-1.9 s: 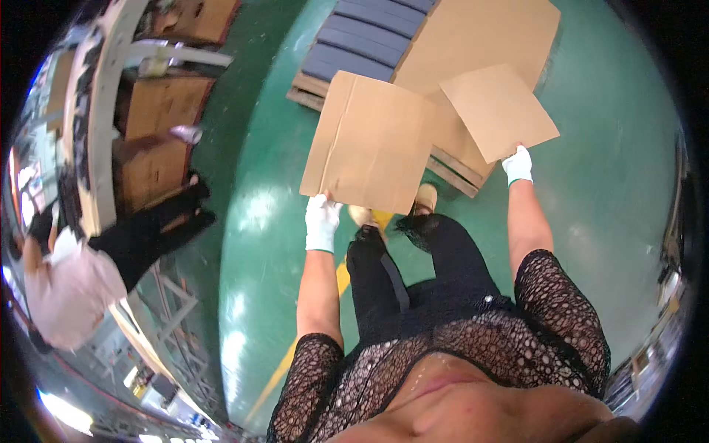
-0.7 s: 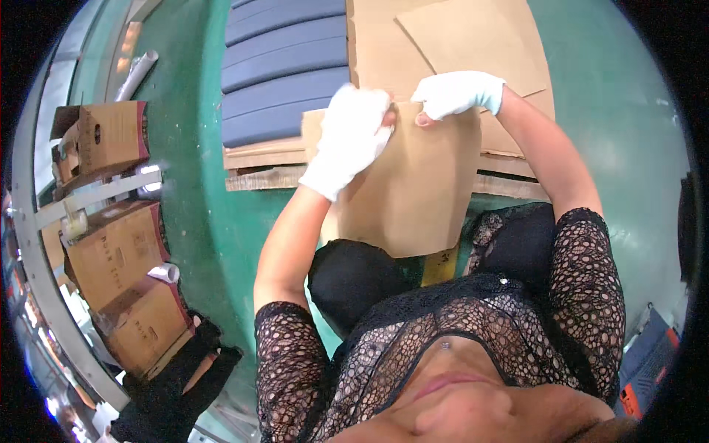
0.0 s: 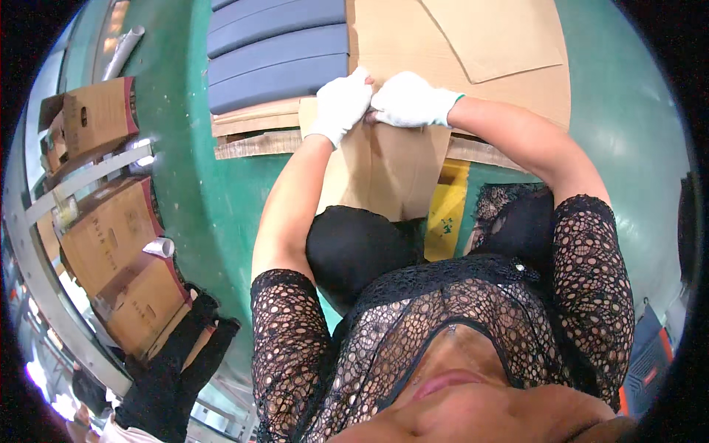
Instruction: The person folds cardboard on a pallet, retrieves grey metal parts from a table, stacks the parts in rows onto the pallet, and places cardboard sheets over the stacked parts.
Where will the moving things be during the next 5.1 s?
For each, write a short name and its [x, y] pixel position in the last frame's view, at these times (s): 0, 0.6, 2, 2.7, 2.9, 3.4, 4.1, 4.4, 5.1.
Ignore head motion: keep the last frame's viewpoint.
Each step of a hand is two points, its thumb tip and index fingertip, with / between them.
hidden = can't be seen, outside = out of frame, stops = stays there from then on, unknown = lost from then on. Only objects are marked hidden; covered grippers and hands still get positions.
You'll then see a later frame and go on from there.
creased cardboard sheet: [382, 161] [354, 186] [372, 188] [357, 182] [356, 130] [505, 69] [478, 77] stops
left hand: [370, 81]/[364, 84] [311, 124]/[304, 129] [308, 157]/[299, 158] [277, 198]/[279, 189] [271, 174]/[275, 164] [301, 134]/[305, 120] [291, 154]/[295, 144] [299, 263]/[304, 249] [84, 353]/[89, 332]
right hand: [379, 120]/[387, 112] [344, 156]/[349, 152] [327, 170]/[321, 162] [343, 157]/[346, 142] [383, 92]/[389, 84] [538, 29]/[537, 22] [386, 50]/[363, 26] [431, 100]/[432, 92] [60, 245]/[72, 218]

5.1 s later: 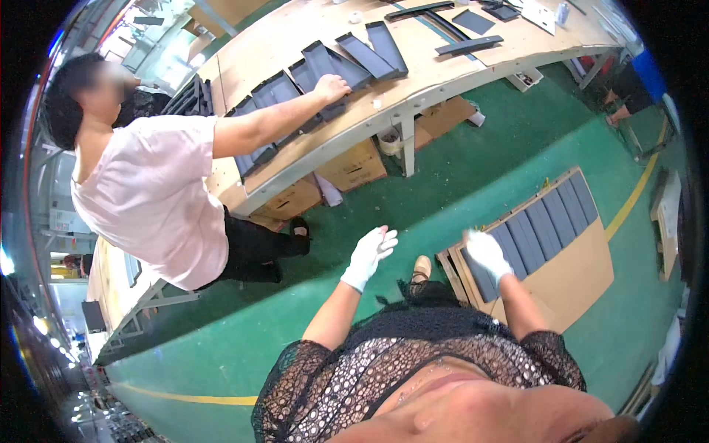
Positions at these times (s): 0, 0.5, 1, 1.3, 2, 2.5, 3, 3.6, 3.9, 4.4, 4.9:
long grey metal panel: [325, 69] [325, 69] [326, 89] [318, 83] [432, 178] [480, 231] [481, 256] [471, 273] stops
long grey metal panel: [366, 55] [366, 55] [359, 48] [365, 43] [529, 228] [472, 287] [466, 279] [460, 287] stops
left hand: [381, 232]/[387, 229] [336, 80]/[333, 75] [312, 79]/[308, 85] [303, 83]/[304, 83] [431, 160]/[444, 152] [467, 225]/[473, 218] [475, 246]/[482, 248] [474, 275]/[477, 274] [471, 280]/[477, 280] [466, 284]/[481, 285] [466, 284]/[481, 286]
right hand: [467, 242]/[468, 238] [378, 72]/[378, 65] [363, 59]/[367, 58] [366, 47]/[371, 51] [535, 241]/[536, 222] [472, 292]/[475, 288] [469, 285]/[470, 281] [463, 288]/[463, 284] [462, 289]/[460, 285] [456, 285]/[452, 279] [452, 283]/[450, 279]

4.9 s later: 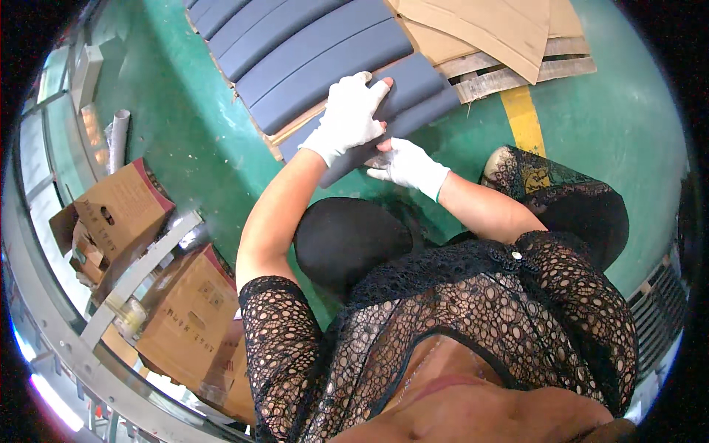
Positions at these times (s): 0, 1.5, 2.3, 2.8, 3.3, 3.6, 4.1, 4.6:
long grey metal panel: [363, 107] [340, 116] [325, 114] outside [483, 3] outside stops
long grey metal panel: [393, 131] [379, 135] [365, 142] outside outside outside stops
left hand: [382, 121]/[388, 80] [279, 117]/[300, 124] [247, 131]/[271, 123] outside outside [287, 23]/[262, 24] [266, 109]/[241, 101] [269, 114]/[247, 106]
right hand: [382, 145]/[374, 146] [363, 156]/[357, 154] [366, 168]/[357, 163] outside outside outside [362, 9]/outside [371, 15]/[380, 2]

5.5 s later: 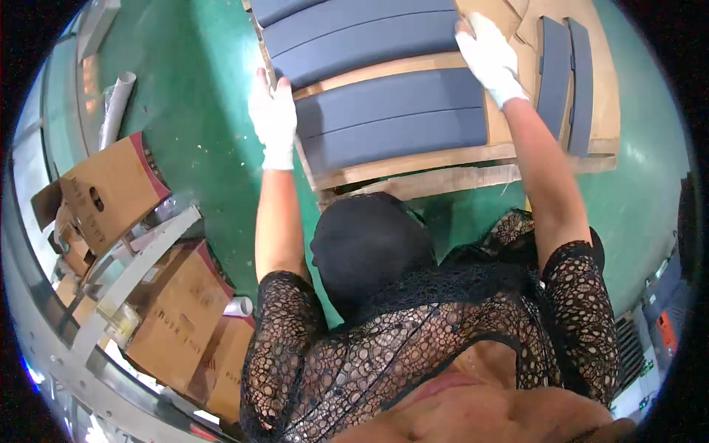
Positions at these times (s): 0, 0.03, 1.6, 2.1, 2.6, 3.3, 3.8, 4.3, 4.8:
pair of grey metal panels: [363, 33] [362, 35] [373, 51] stops
pair of grey metal panels: [290, 7] [290, 7] outside outside outside stops
large cardboard liner sheet: [496, 11] [496, 11] [496, 11] [496, 11] [496, 11] [490, 29] [487, 49] [482, 50] [492, 27]
left hand: [288, 89]/[264, 78] [287, 77]/[262, 65] outside [270, 2]/outside [273, 103]/[270, 97] [301, 161]/[300, 148] [314, 175]/[304, 164] [307, 165]/[312, 160] [307, 162]/[314, 158]
right hand: [461, 36]/[474, 22] [454, 24]/[468, 11] outside outside [513, 111]/[504, 118] [520, 136]/[512, 132] [505, 152]/[504, 155] [520, 134]/[518, 135] [525, 126]/[516, 143]

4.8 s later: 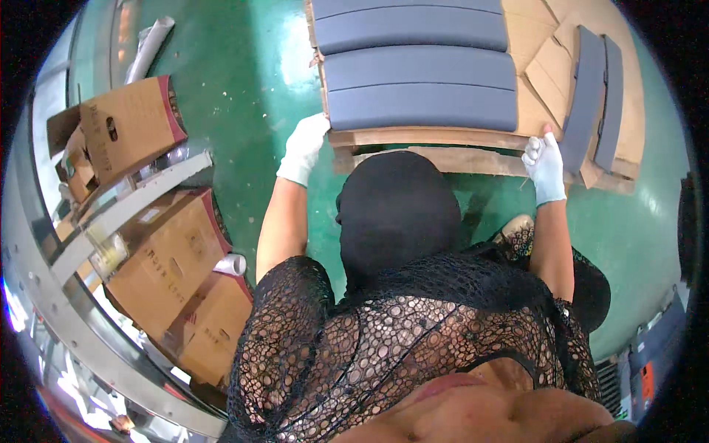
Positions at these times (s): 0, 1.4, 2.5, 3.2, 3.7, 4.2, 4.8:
large cardboard liner sheet: [530, 24] outside hidden hidden hidden hidden hidden
left hand: [326, 121]/[334, 120] [334, 137]/[333, 127] [328, 135]/[325, 142] outside outside [321, 1]/outside outside
right hand: [551, 126]/[540, 140] [542, 139]/[536, 148] [533, 136]/[526, 153] outside outside outside outside

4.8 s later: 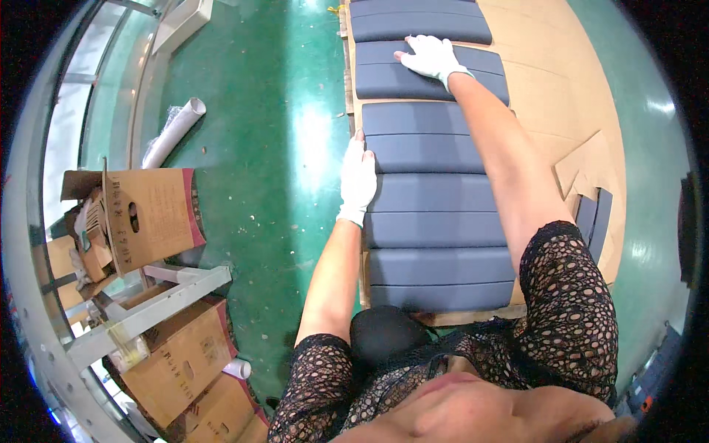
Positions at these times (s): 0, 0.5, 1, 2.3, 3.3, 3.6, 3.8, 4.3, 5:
pair of grey metal panels: [430, 70] [437, 75] [446, 73] [434, 71] [432, 63] [432, 63] [432, 63] [434, 66] [434, 54]
pair of grey metal panels: [421, 21] [421, 21] [421, 21] [421, 21] [415, 32] [415, 33] [413, 32] [418, 39] [418, 39]
left hand: [372, 154]/[364, 132] [374, 151]/[365, 127] [383, 197]/[367, 183] [374, 74]/[364, 87] [367, 28]/[354, 42] [365, 25]/[358, 40] [364, 23]/[356, 36] [369, 75]/[368, 93] [367, 55]/[372, 68]
right hand: [402, 55]/[410, 37] [419, 70]/[426, 50] [567, 205]/[569, 195] [490, 72]/[500, 79] [471, 21]/[481, 23] [471, 20]/[483, 22] [469, 18]/[481, 21] [491, 74]/[504, 77] [481, 64]/[493, 65]

